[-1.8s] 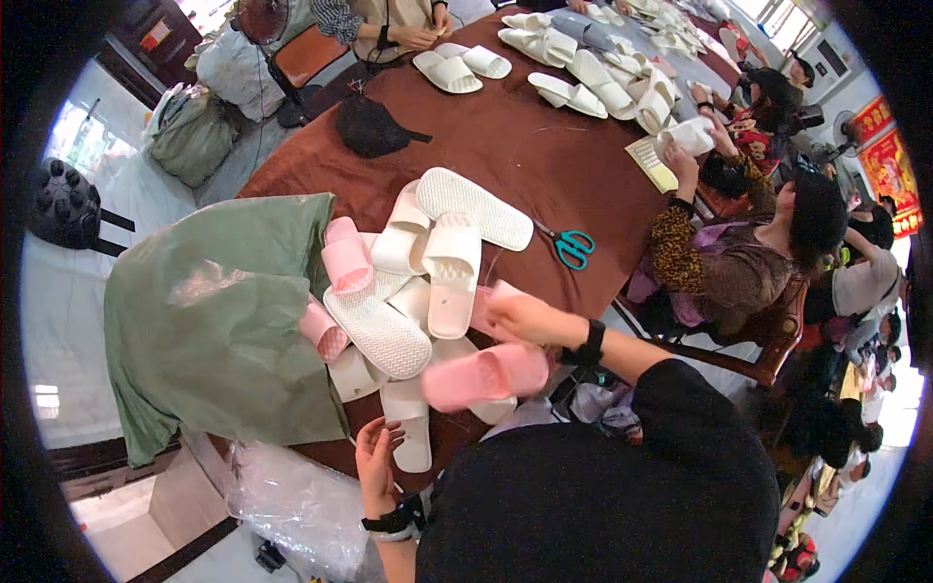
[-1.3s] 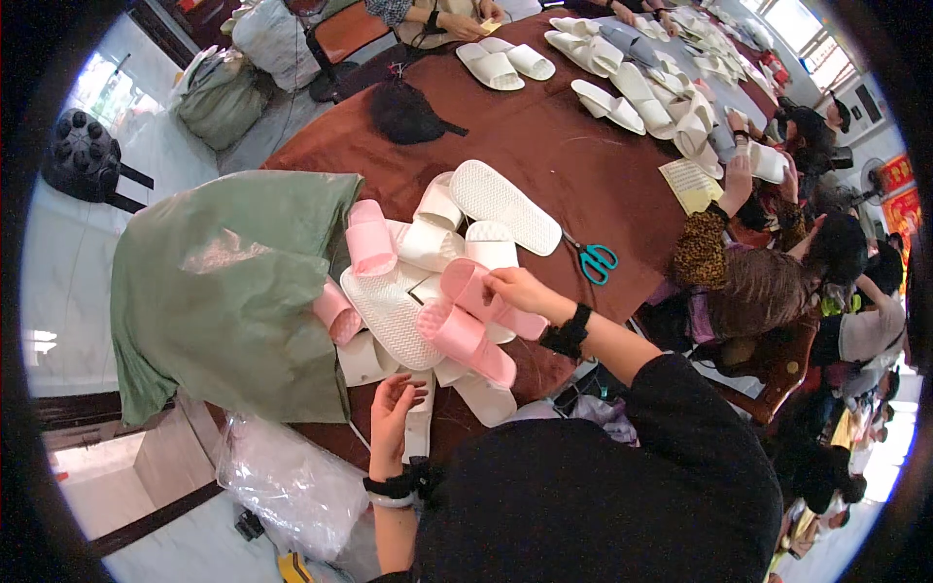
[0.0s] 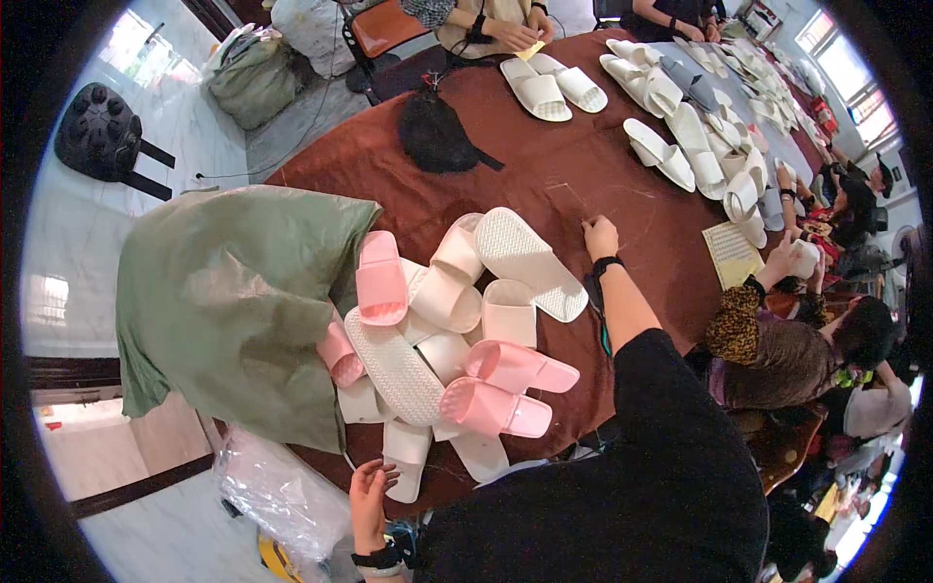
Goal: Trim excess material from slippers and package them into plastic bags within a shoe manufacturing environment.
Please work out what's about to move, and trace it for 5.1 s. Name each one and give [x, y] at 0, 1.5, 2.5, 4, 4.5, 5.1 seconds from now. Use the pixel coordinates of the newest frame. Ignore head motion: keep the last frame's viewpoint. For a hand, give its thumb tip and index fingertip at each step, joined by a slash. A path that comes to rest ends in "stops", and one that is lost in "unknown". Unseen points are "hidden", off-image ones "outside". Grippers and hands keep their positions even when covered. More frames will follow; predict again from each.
teal-handled scissors: [605, 338] [605, 338] [605, 338] [522, 494] [466, 475] [455, 441]
pink slipper: [496, 408] [496, 408] [496, 408] [408, 490] [370, 507] [323, 502]
pink slipper: [520, 367] [520, 367] [520, 367] [520, 367] [520, 367] [454, 459]
left hand: [379, 473]/[379, 463] outside [260, 560]/[252, 568] [395, 474]/[364, 429] [366, 483]/[322, 442] [317, 494]/[288, 476]
right hand: [583, 222]/[592, 225] outside [627, 439]/[635, 408] [523, 495]/[499, 471] [463, 467]/[452, 468] [461, 439]/[457, 423]

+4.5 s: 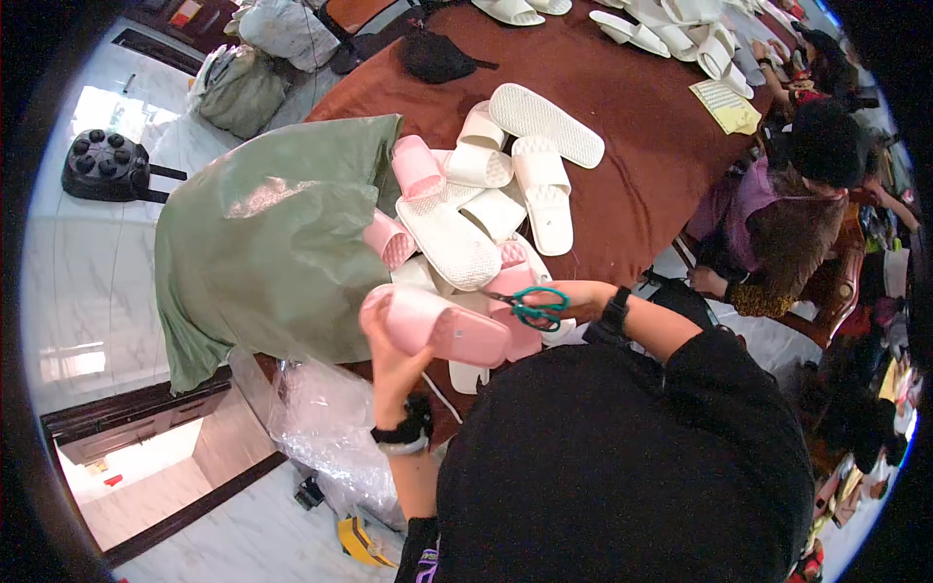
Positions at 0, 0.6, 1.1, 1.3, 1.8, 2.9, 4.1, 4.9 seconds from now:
teal-handled scissors: [531, 305] [511, 292] [625, 216] [596, 284] [511, 382] [599, 267] [490, 296] [455, 270]
pink slipper: [436, 325] [394, 362] [438, 342] [449, 336] [467, 329] [489, 274] [623, 64] [623, 64]
pink slipper: [513, 296] [514, 317] [539, 222] [506, 277] [489, 319] [549, 278] [615, 57] [615, 57]
white slipper: [448, 242] [448, 242] [448, 242] [448, 242] [448, 242] [448, 242] [372, 285] [307, 421]
white slipper: [494, 214] [494, 214] [494, 214] [494, 214] [494, 214] [494, 214] [494, 214] [431, 330]
left hand: [430, 343]/[379, 301] [381, 390]/[348, 383] [403, 368]/[393, 359] [408, 342]/[412, 336] [435, 333]/[441, 327] [469, 289]/[439, 268] [338, 315]/[334, 289] [281, 468]/[273, 465]
right hand: [526, 302]/[516, 313] [518, 292]/[511, 276] [577, 235]/[590, 192] [569, 295]/[554, 273] [544, 351]/[503, 351] [582, 263]/[572, 252] [480, 266]/[462, 320] [455, 284]/[461, 255]

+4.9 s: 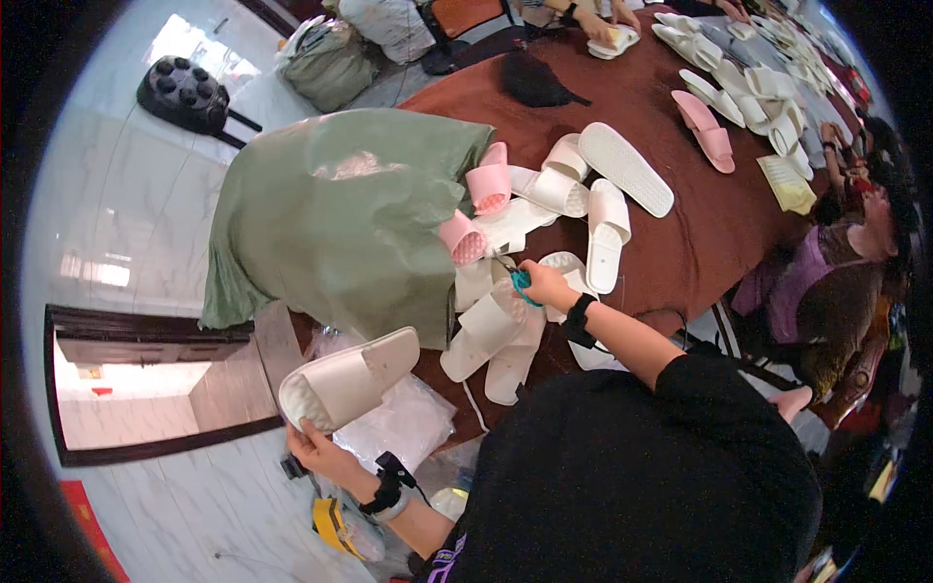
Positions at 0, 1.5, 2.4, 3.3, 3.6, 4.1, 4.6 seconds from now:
teal-handled scissors: [520, 281] [637, 287] [638, 318] [640, 277] [600, 258] [578, 260] [580, 233]
white slipper: [350, 380] [471, 343] [519, 312] [744, 153] stops
white slipper: [483, 331] [547, 328] [585, 327] [720, 152] stops
white slipper: [553, 191] [553, 191] [553, 191] [562, 195] [529, 181] [500, 179] [446, 318]
white slipper: [606, 235] [606, 235] [606, 235] [606, 235] [606, 235] [560, 245] [564, 250]
left hand: [302, 420]/[292, 415] [440, 354]/[444, 335] [470, 308]/[469, 289] [537, 201]/[522, 194] [547, 194]/[537, 189] [506, 218]/[498, 209] [417, 337]/[418, 333]
right hand: [515, 295]/[527, 269] [611, 311]/[602, 274] [622, 330]/[624, 312] [630, 255]/[607, 278] [607, 235]/[582, 259] [575, 242]/[558, 267] [563, 243]/[588, 220]

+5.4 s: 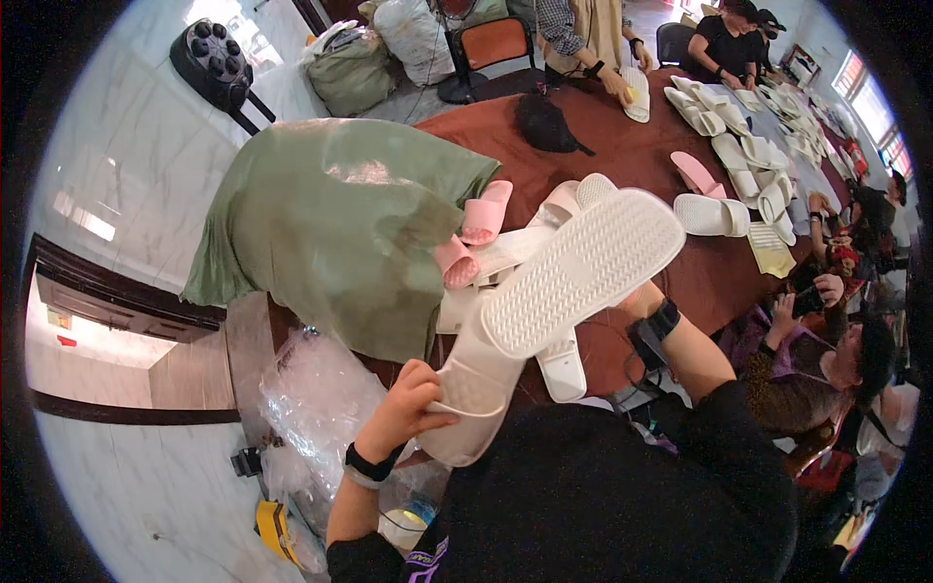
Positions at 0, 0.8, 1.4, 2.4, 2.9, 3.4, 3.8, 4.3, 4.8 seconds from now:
teal-handled scissors: hidden [555, 345] [622, 350] [636, 227] [707, 197] [636, 295] [639, 341] [544, 344] [572, 292]
white slipper: [472, 391] [494, 399] [505, 366] [714, 171] stops
white slipper: [583, 273] [569, 383] [568, 356] [704, 159] stops
white slipper: [595, 189] [595, 189] [595, 189] [614, 216] [659, 187] [637, 239] [555, 309] [555, 309] [565, 297]
white slipper: [557, 208] [557, 208] [557, 208] [557, 208] [648, 241] [523, 290] [475, 351] [471, 349] [406, 372]
left hand: [457, 417]/[436, 400] [468, 422]/[458, 378] [498, 373]/[476, 345] [470, 339]/[461, 324] [562, 291]/[527, 250] [518, 309]/[517, 286] [470, 341]/[460, 331] [461, 341]/[446, 329] [355, 392]/[371, 367]
right hand: [614, 220]/[579, 220] [578, 357]/[556, 355] [604, 346]/[593, 337] [621, 222]/[632, 216] [694, 193]/[689, 187] [654, 265]/[638, 257] [623, 329]/[636, 327] [529, 333]/[521, 358] [557, 286]/[571, 282]

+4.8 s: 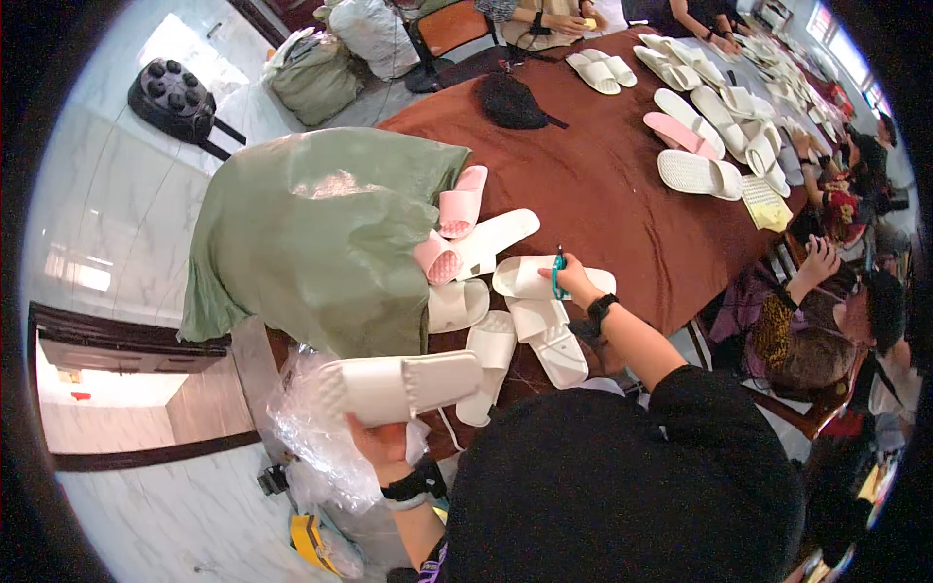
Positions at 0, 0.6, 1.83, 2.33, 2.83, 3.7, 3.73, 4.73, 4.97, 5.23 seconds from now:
teal-handled scissors: [558, 274] [611, 296] hidden hidden [561, 298] [673, 240] [665, 248] [513, 341] [514, 308] [477, 315]
white slipper: [551, 280] [606, 330] [553, 304] [535, 313] [554, 355] [636, 134] stops
white slipper: [397, 386] [435, 395] [413, 361] [396, 356] [442, 360] [633, 110] stops
white slipper: [485, 367] [485, 367] [485, 367] [485, 367] [485, 367] [485, 368] [487, 366] [420, 355] [370, 373] [430, 363]
white slipper: [548, 340] [548, 340] [548, 340] [548, 340] [548, 340] [548, 340] [548, 340] [548, 340] [506, 338] [512, 348]
left hand: [351, 412]/[364, 384] [400, 407]/[396, 398] [388, 385]/[406, 357] [375, 373]/[397, 352] [395, 371]/[429, 350] [481, 376]/[458, 358] [481, 374]/[460, 359] [407, 377]/[397, 366] [397, 398]/[364, 383] [400, 390]/[403, 375]
right hand: [541, 271]/[556, 263] [604, 307]/[606, 285] [560, 292]/[530, 288] [545, 354]/[525, 321] [561, 291]/[540, 304] [674, 220]/[657, 221] [661, 228]/[642, 234] [496, 337]/[500, 361] [502, 322]/[509, 298] [487, 322]/[485, 303]

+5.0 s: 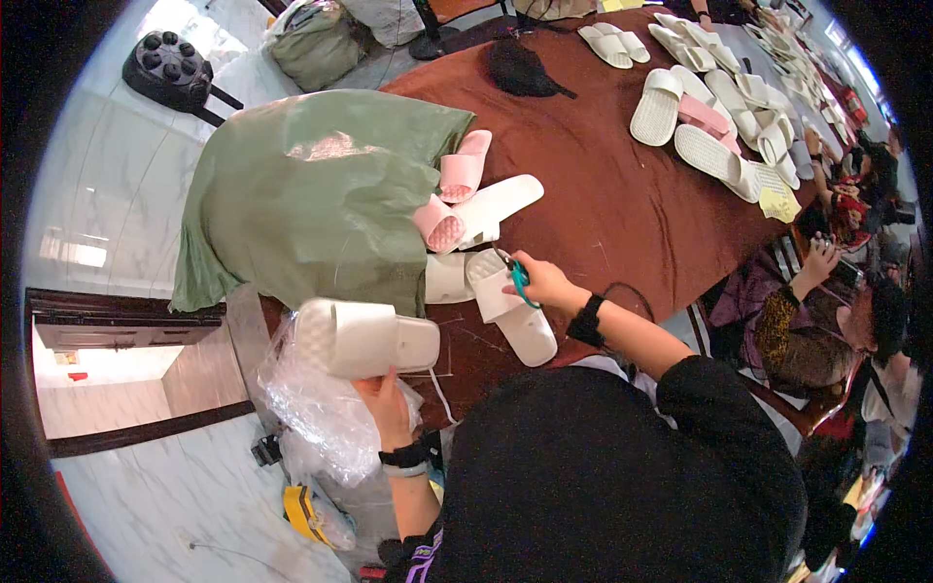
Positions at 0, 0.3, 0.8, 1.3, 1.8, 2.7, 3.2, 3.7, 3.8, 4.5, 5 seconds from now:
teal-handled scissors: [518, 277] [479, 283] [612, 244] [618, 322] [601, 295] [651, 252] [531, 332] [527, 335] [528, 340] [502, 300] [440, 334]
white slipper: [366, 340] [427, 333] [289, 380] [398, 335] [430, 333] [707, 114] stops
white slipper: [510, 308] [511, 321] [540, 248] [526, 287] [523, 322] [687, 106] stops
white slipper: [449, 277] [449, 277] [449, 277] [449, 277] [449, 277] [455, 289] [408, 336] [372, 326] [362, 325] [369, 325] [348, 389]
white slipper: [496, 207] [496, 207] [496, 207] [496, 207] [496, 207] [496, 207] [468, 281] [498, 289] [498, 289] [498, 289] [427, 328]
left hand: [393, 367]/[359, 350] [396, 359]/[400, 342] [312, 394]/[306, 385] [378, 348]/[394, 329] [388, 348]/[411, 325] [447, 285]/[444, 284] [402, 350]/[396, 337] [372, 358]/[370, 342] [370, 359]/[368, 344] [382, 376]/[382, 361] [310, 409]/[337, 386]
right hand: [505, 291]/[514, 266] [489, 290]/[487, 271] [589, 261]/[590, 211] [605, 295]/[595, 231] [578, 287]/[563, 271] [638, 241]/[632, 240] [523, 333]/[507, 348] [518, 335]/[499, 363] [521, 341]/[505, 370] [484, 275]/[477, 307] [451, 340]/[444, 319]

